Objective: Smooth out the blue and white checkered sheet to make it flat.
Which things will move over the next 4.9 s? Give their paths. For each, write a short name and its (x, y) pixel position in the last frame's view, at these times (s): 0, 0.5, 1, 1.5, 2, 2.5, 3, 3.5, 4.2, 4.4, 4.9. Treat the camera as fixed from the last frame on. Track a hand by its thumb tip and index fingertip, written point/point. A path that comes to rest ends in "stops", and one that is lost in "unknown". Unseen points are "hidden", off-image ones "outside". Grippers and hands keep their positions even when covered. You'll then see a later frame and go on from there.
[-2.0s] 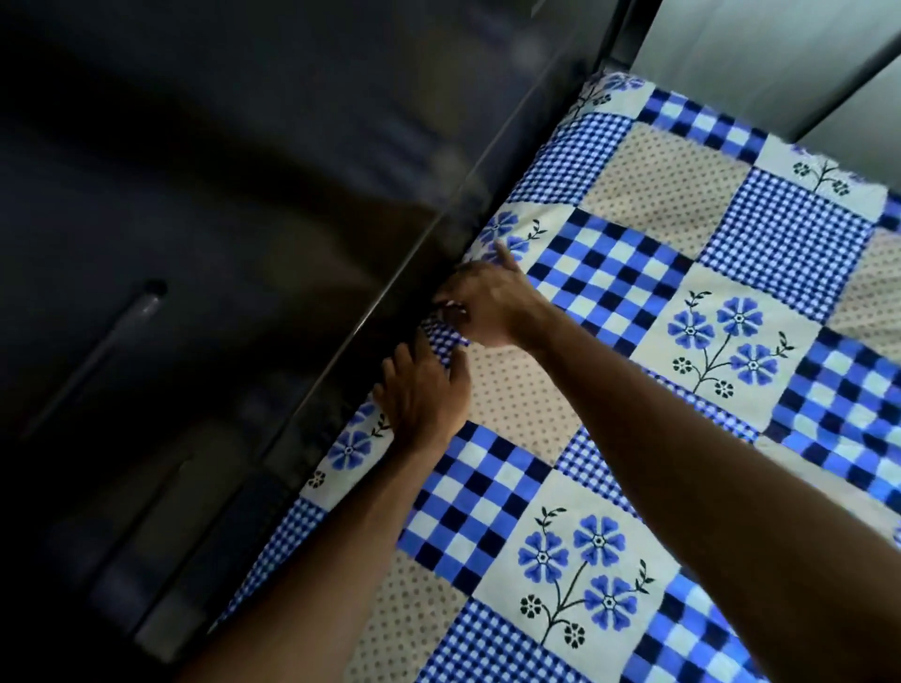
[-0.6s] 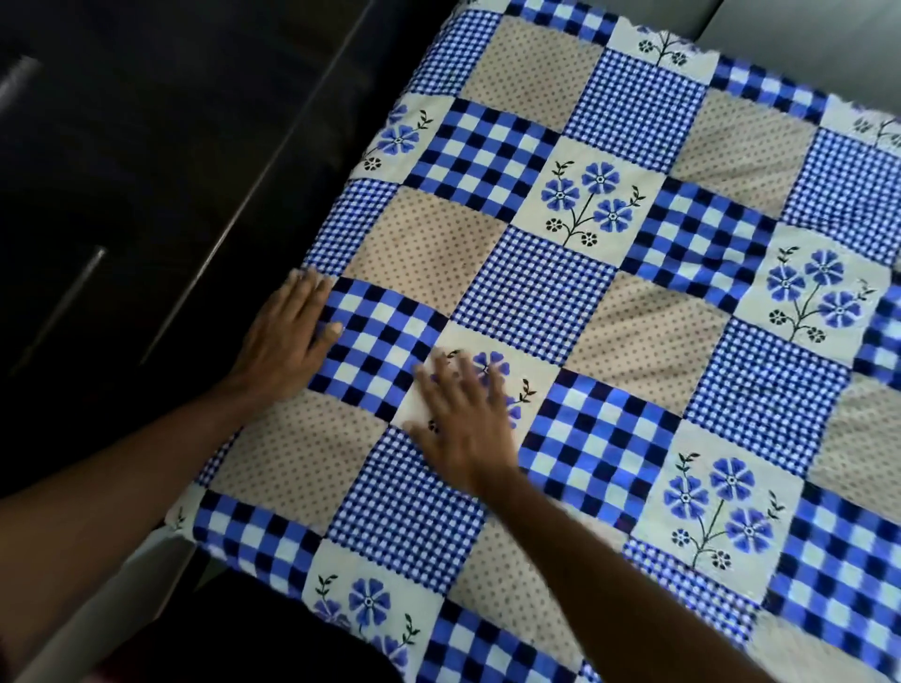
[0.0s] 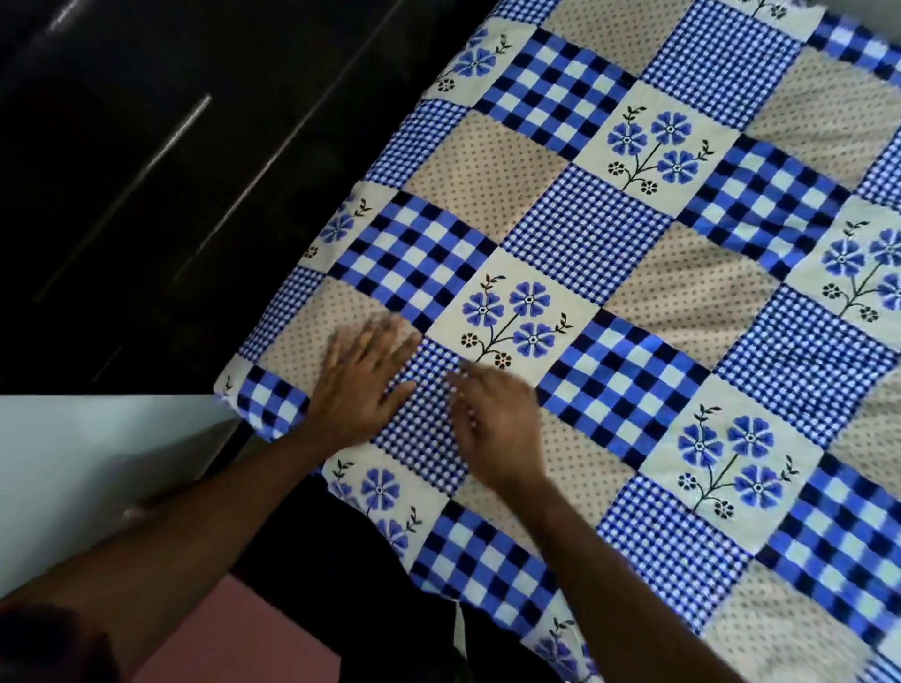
blue and white checkered patchwork sheet: (648, 296) (566, 335) (515, 367) (519, 399) (534, 421) (520, 413) (538, 412) (585, 413) (763, 438) (761, 446) (899, 526)
left hand: (412, 380)/(409, 331) (314, 503)/(310, 481) (324, 500)/(317, 475) (355, 550)/(368, 496) (393, 563)/(379, 506) (409, 588)/(417, 554) (401, 596)/(419, 542) (423, 591)/(423, 551) (612, 576)/(637, 525) (649, 670)/(684, 619) (728, 669)/(759, 644)
right hand: (459, 392)/(455, 377) (323, 546)/(317, 499) (363, 567)/(392, 527) (377, 569)/(386, 521) (413, 609)/(431, 551) (406, 586)/(432, 550) (431, 625)/(452, 569) (428, 600)/(435, 565) (608, 646)/(636, 600) outside outside

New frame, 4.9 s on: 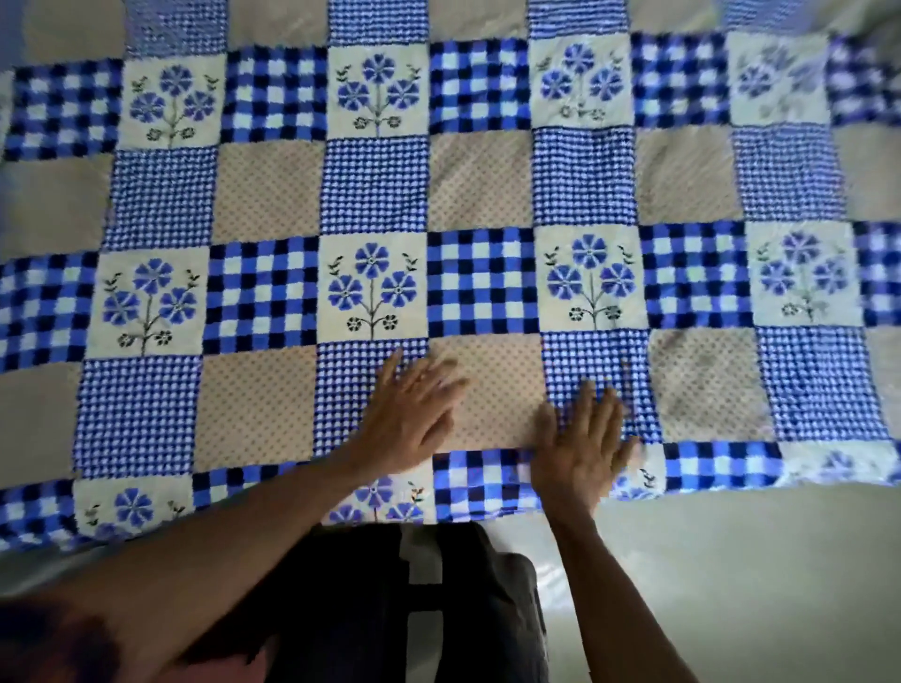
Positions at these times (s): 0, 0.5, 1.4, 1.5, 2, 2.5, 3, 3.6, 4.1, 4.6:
blue and white checkered patchwork sheet: (479, 239) (491, 231) (573, 195) (598, 189) (641, 202) (669, 201) (707, 244) (810, 236) (840, 250) (893, 423)
left hand: (448, 415)/(462, 384) (517, 338)/(525, 300) (727, 364)/(753, 330) (781, 360)/(804, 324) (829, 364)/(833, 321) outside outside outside outside outside
right hand: (551, 411)/(592, 393) (553, 341)/(582, 317) (857, 436)/(893, 442) (897, 428)/outside outside outside outside outside outside outside

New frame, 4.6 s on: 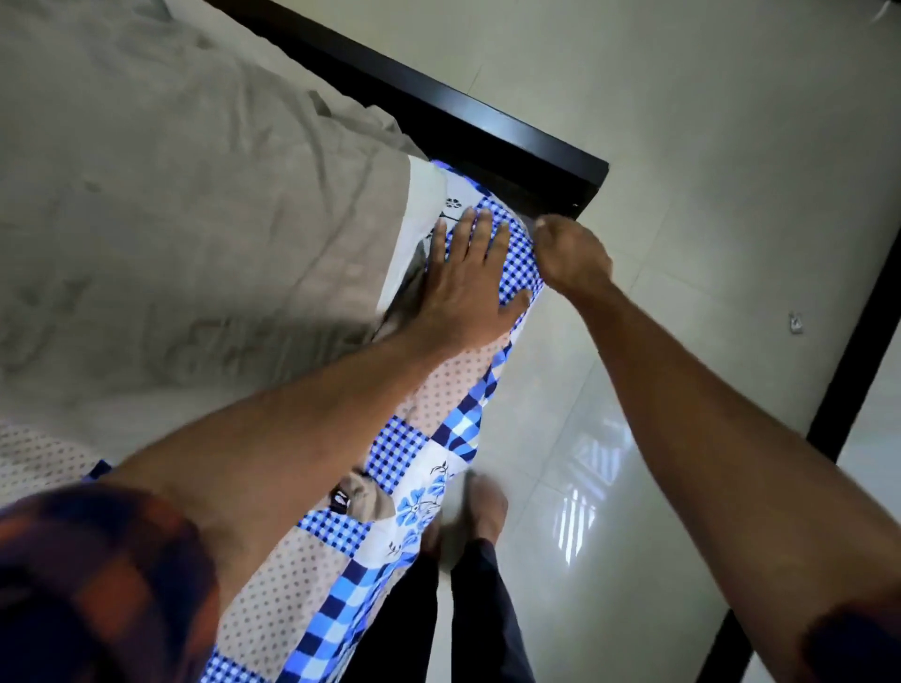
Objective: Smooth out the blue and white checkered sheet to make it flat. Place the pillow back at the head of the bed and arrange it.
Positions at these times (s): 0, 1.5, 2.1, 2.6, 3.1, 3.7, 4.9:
blue and white checkered patchwork sheet: (380, 479) (408, 453) (93, 563) outside stops
taupe pillow with wrinkled cover: (155, 239) (155, 239) (155, 239) (155, 239) (125, 237) (6, 383) (75, 306)
taupe pillow with open zipper: (268, 59) (268, 59) (268, 59) (268, 59) (268, 59) (268, 59) outside
left hand: (520, 289)/(495, 233) (560, 212)/(555, 206) (477, 375)/(461, 325) outside outside outside outside
right hand: (549, 221)/(541, 233) (552, 235)/(540, 240) (495, 272)/(514, 239) (110, 77)/(168, 12) outside/(10, 74) (47, 145)/(80, 87) outside

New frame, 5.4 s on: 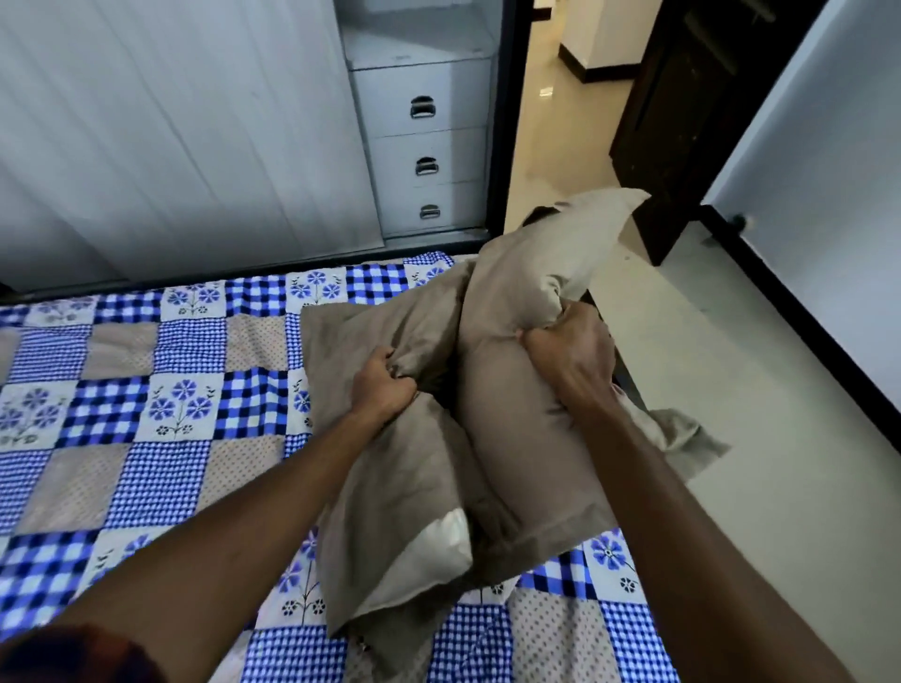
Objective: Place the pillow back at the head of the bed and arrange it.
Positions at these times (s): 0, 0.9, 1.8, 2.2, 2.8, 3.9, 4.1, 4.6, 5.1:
blue and white checkered patchwork sheet: (183, 451) (183, 451) (183, 451) (183, 451) (183, 451) outside outside outside outside
taupe pillow with wrinkled cover: (394, 444) outside outside outside outside outside stops
taupe pillow with open zipper: (542, 387) outside outside outside outside hidden hidden hidden hidden
left hand: (413, 381)/(403, 362) outside outside outside outside outside outside outside outside
right hand: (527, 327)/(539, 324) outside outside outside outside outside outside outside outside

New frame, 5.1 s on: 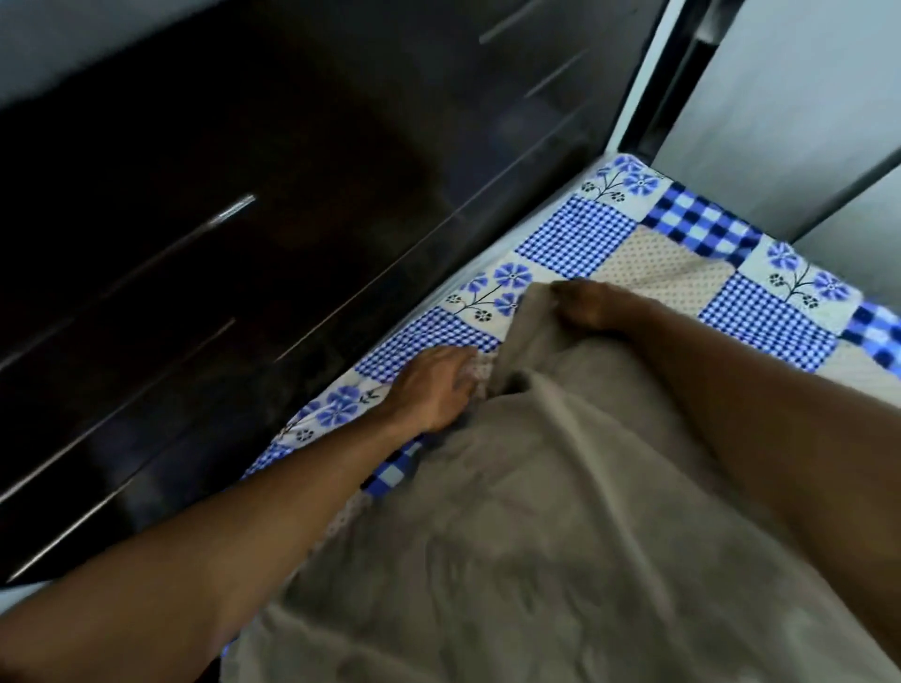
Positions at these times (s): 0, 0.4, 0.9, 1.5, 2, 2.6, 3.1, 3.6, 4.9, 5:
blue and white checkered patchwork sheet: (633, 268) (652, 260) (685, 259) (688, 254) (588, 266) outside stops
taupe pillow with wrinkled cover: (535, 549) (535, 549) (535, 549) (535, 549) (535, 549) (582, 581) (501, 500) (405, 480) (309, 488) (301, 502)
taupe pillow with open zipper: hidden hidden hidden hidden hidden hidden outside outside (594, 345) (580, 340)
left hand: (473, 375)/(468, 352) (503, 306)/(483, 274) (521, 273)/(526, 248) (556, 241)/(553, 219) (517, 241)/(529, 221) (493, 393)/(483, 407) (493, 316)/(482, 307) (583, 547)/(541, 430) (477, 624)/(498, 523) (523, 650)/(499, 523)
right hand: (560, 305)/(561, 291) (537, 276)/(549, 250) (572, 225)/(593, 196) (598, 204)/(601, 195) (589, 236)/(586, 222) (824, 534)/outside (840, 525)/outside (800, 669)/outside (812, 375)/(755, 388) (753, 378)/(736, 386)

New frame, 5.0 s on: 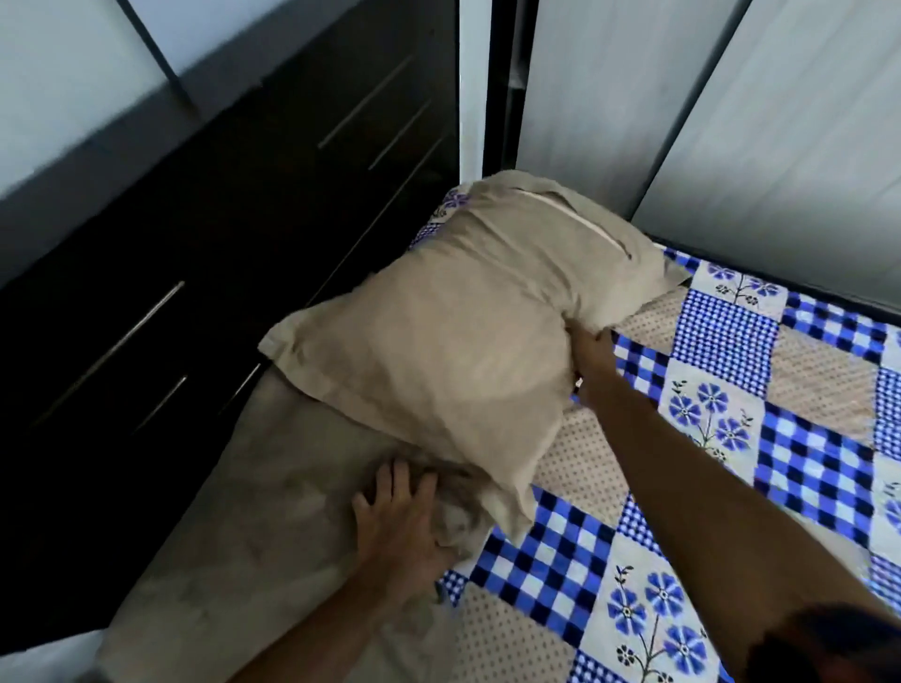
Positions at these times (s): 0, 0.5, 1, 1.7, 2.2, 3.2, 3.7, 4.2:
blue and white checkered patchwork sheet: (648, 521) (648, 521) (648, 521) (810, 481) (764, 455) outside outside outside
taupe pillow with wrinkled cover: (282, 542) (299, 508) (299, 508) (299, 508) (299, 508) hidden hidden hidden
taupe pillow with open zipper: (472, 331) (453, 298) (429, 293) (429, 293) (429, 293) (429, 293) hidden hidden
left hand: (463, 551)/(430, 474) (442, 483)/(431, 386) (532, 539)/(542, 508) (614, 304)/(627, 276) (591, 307)/(614, 279) outside outside outside
right hand: (563, 317)/(573, 329) (512, 292)/(561, 287) (576, 449)/(596, 431) (635, 371)/(652, 352) (634, 347)/(655, 331) outside outside outside

